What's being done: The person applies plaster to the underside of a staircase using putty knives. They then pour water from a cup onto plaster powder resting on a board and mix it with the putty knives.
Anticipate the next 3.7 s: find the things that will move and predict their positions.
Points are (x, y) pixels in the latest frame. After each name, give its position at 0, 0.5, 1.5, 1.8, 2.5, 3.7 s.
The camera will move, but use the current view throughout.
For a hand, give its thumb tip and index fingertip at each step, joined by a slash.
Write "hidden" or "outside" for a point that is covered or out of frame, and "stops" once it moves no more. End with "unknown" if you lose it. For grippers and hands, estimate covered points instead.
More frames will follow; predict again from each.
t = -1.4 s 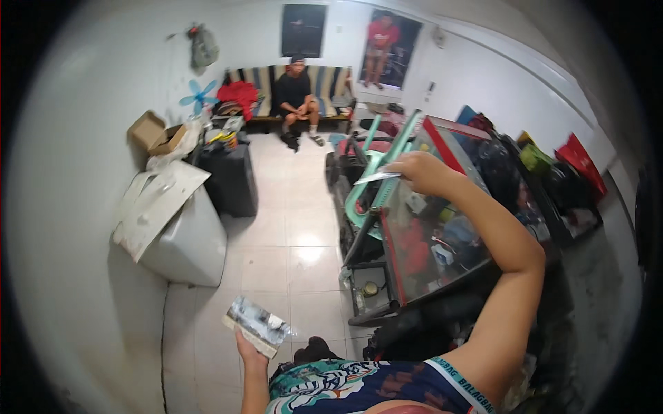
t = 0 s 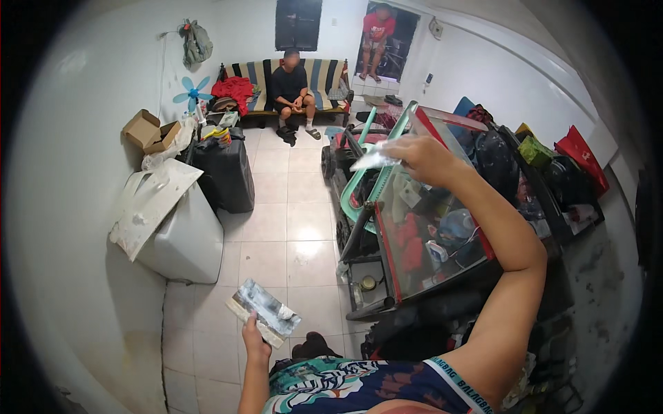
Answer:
small flat metal putty knife: (375, 158) (380, 157) (386, 153) (384, 144) (387, 136) (388, 150)
right hand: (408, 157)/(386, 149) (406, 159)/(389, 152) (414, 157)/(393, 146) (413, 146)/(395, 138) (417, 141)/(403, 134) (409, 153)/(397, 147)

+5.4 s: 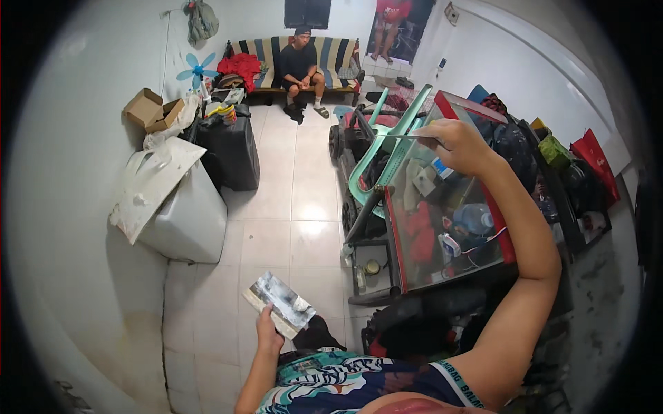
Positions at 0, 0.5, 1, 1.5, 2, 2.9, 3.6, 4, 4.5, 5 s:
wide wooden-handled putty knife: (280, 303) (260, 284) (290, 311) (293, 302) (289, 301) (287, 299) (285, 299) stops
small flat metal putty knife: (406, 136) (417, 119) (412, 121) (419, 124) (418, 125) (418, 127) (418, 126) (418, 126) (418, 126) (417, 117)
left hand: (271, 304)/(276, 300) (251, 286)/(259, 278) (281, 308)/(290, 303) (283, 302)/(292, 299) (280, 302)/(287, 298) (278, 300)/(285, 295) (276, 304)/(283, 297) stops
right hand: (436, 146)/(422, 137) (430, 137)/(427, 132) (429, 135)/(426, 127) (439, 135)/(433, 127) (440, 137)/(431, 127) (440, 138)/(430, 127) (440, 136)/(432, 127) (441, 137)/(434, 129) (440, 136)/(434, 129) (448, 130)/(422, 116)

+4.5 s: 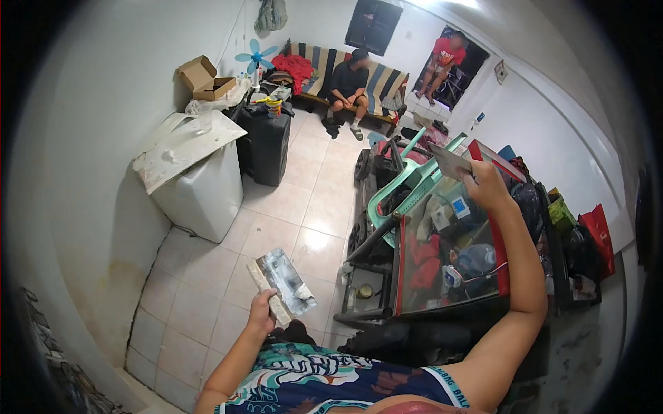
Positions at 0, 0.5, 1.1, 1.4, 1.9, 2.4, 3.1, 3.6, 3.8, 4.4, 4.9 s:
wide wooden-handled putty knife: (282, 287) (281, 285) (277, 280) (264, 280) (261, 282) (261, 285) (252, 291) (255, 289) (254, 290) (262, 288) (259, 286)
small flat metal putty knife: (451, 162) (453, 153) hidden hidden hidden hidden (459, 154) (459, 156) (456, 154) (479, 159) (482, 155)
left hand: (273, 291)/(279, 286) (272, 288)/(280, 283) (273, 281)/(281, 277) (262, 281)/(269, 277) (256, 286)/(264, 283) (255, 287)/(263, 282) (247, 297)/(253, 288) (245, 294)/(253, 284) (244, 296)/(251, 284) (253, 288)/(265, 281) (248, 283)/(263, 282)
right hand: (467, 176)/(463, 169) (475, 171)/(457, 154) (454, 163)/(454, 146) (468, 164)/(471, 149) (482, 150)/(481, 149) (479, 153)/(478, 151) (466, 166)/(461, 148) (465, 174)/(459, 152) (463, 174)/(457, 152) (480, 166)/(476, 149) (485, 163)/(485, 149)

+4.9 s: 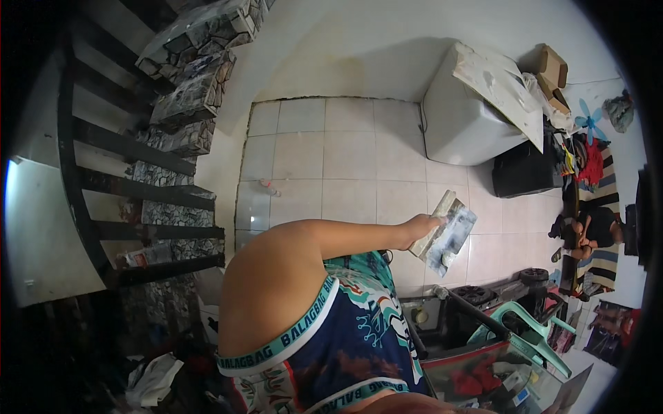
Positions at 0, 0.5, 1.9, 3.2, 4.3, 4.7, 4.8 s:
wide wooden-handled putty knife: (444, 232) (443, 233) (429, 222) (323, 203) (307, 210) (305, 219) (296, 228)
small flat metal putty knife: (572, 389) (570, 391) hidden hidden (422, 290) (431, 283) (426, 276)
left hand: (447, 222)/(447, 234) (445, 223)/(446, 233) (425, 216)/(429, 224) (315, 200)/(325, 200) (291, 208)/(303, 206) (292, 217)/(305, 215) (282, 226)/(294, 226)
right hand: (566, 393)/(575, 390) (564, 395)/(573, 391) (609, 325)/(615, 312) (461, 302)/(466, 301) (417, 297)/(422, 295) (428, 286)/(432, 286) (423, 281)/(427, 280)

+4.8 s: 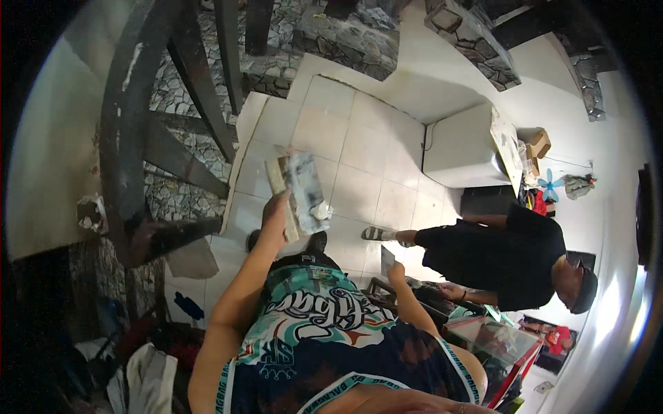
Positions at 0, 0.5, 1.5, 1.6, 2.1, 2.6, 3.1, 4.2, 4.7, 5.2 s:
wide wooden-handled putty knife: (298, 196) (264, 188) (277, 147) (269, 136) (300, 136) (293, 131) (268, 105) (241, 69) (215, 101) (198, 116)
small flat metal putty knife: (387, 260) (370, 222) (347, 216) (340, 213) (334, 239) (319, 266) (366, 174) (284, 122) (340, 125) (371, 57)
left hand: (287, 191)/(293, 191) (256, 186)/(264, 186) (271, 139)/(278, 141) (261, 129)/(272, 134) (290, 126)/(299, 135) (287, 118)/(296, 126) (257, 96)/(269, 101) (229, 61)/(239, 63) (201, 94)/(209, 93) (183, 114)/(193, 113)
right hand: (385, 264)/(387, 264) (374, 229)/(375, 229) (344, 219)/(342, 223) (336, 218)/(334, 220) (326, 244)/(321, 245) (312, 266)/(312, 267) (365, 179)/(366, 176) (304, 135)/(283, 118) (351, 118)/(350, 111) (383, 53)/(381, 48)

